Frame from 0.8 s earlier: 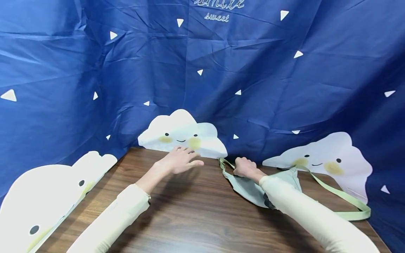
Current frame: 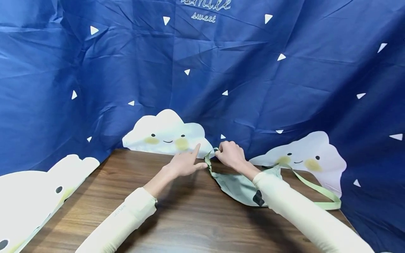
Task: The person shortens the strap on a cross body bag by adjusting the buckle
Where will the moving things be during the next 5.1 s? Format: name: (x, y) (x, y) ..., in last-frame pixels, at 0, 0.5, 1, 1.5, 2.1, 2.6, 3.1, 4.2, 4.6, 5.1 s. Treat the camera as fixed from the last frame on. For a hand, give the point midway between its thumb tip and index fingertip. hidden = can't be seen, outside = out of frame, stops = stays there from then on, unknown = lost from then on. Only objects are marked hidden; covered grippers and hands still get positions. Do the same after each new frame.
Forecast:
light green crossbody bag: (246, 189) (256, 191) (215, 190) (197, 206) (252, 198) (246, 203) (235, 193) (234, 195) (233, 194) (231, 194)
left hand: (208, 154) (217, 155) (213, 134) (224, 119) (239, 106) (239, 154) (234, 155) (238, 162) (236, 163) (234, 162)
right hand: (225, 154) (224, 122) (212, 100) (223, 87) (248, 116) (244, 153) (239, 157) (246, 161) stops

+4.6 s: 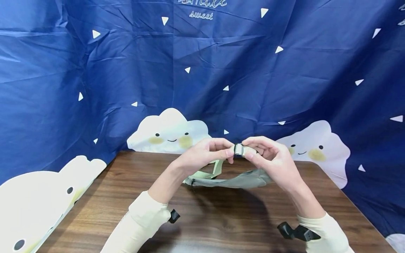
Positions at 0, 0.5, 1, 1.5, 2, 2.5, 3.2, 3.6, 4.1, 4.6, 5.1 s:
light green crossbody bag: (238, 181) (235, 181) (232, 182) (233, 182) (232, 185) (233, 182) (228, 180) (224, 174) stops
left hand: (239, 153) (237, 152) (239, 153) (237, 153) (240, 152) (238, 146) (240, 148) (236, 148) (238, 147) (240, 146) (233, 136)
right hand: (249, 149) (248, 149) (244, 152) (250, 148) (246, 151) (249, 146) (242, 150) (243, 148) (239, 150) (242, 152) (247, 147)

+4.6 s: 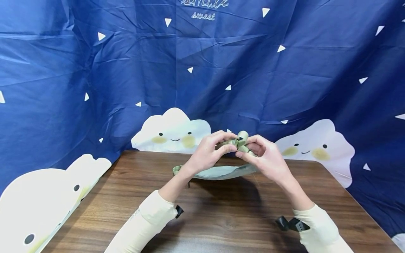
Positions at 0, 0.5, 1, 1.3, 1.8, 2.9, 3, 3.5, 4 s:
left hand: (242, 145) (235, 135) (240, 140) (236, 135) (238, 139) (237, 140) (237, 140) (240, 142) (238, 153)
right hand: (244, 150) (249, 146) (243, 152) (251, 153) (243, 155) (248, 148) (248, 147) (244, 150) (248, 148)

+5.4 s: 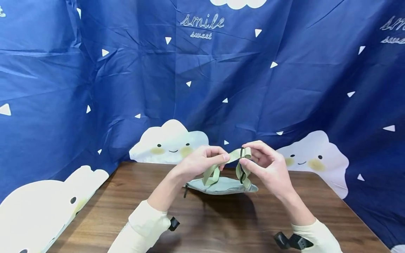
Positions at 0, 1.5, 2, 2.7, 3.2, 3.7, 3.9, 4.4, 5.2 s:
left hand: (233, 161) (238, 153) (235, 148) (224, 137) (223, 136) (237, 150) (235, 151) (234, 154) (234, 155)
right hand: (247, 154) (240, 159) (239, 159) (249, 163) (248, 153) (240, 152) (243, 152) (242, 156) (246, 155)

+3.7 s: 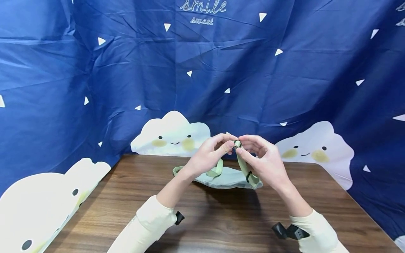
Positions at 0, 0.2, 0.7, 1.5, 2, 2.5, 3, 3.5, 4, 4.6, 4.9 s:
light green crossbody bag: (227, 179) (227, 177) (227, 176) (228, 177) (228, 178) (229, 179) (228, 178) (229, 181) (228, 180) (222, 174) (220, 171)
left hand: (240, 143) (238, 143) (236, 147) (237, 148) (237, 148) (239, 150) (239, 157) (242, 151) (239, 145) (224, 129) (214, 122)
right hand: (243, 145) (246, 144) (245, 149) (249, 148) (247, 147) (244, 150) (247, 148) (245, 154) (244, 153) (252, 153) (260, 154)

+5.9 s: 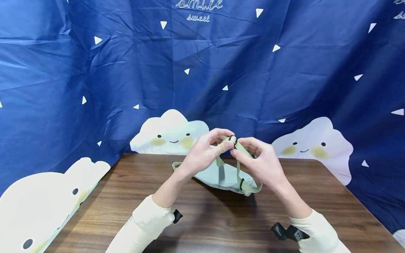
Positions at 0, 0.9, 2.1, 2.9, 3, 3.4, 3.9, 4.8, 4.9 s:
left hand: (238, 140) (234, 148) (236, 150) (236, 150) (236, 148) (238, 144) (233, 138) (227, 130) (224, 127)
right hand: (238, 148) (243, 144) (241, 149) (241, 150) (240, 151) (239, 149) (243, 148) (234, 154) (231, 158)

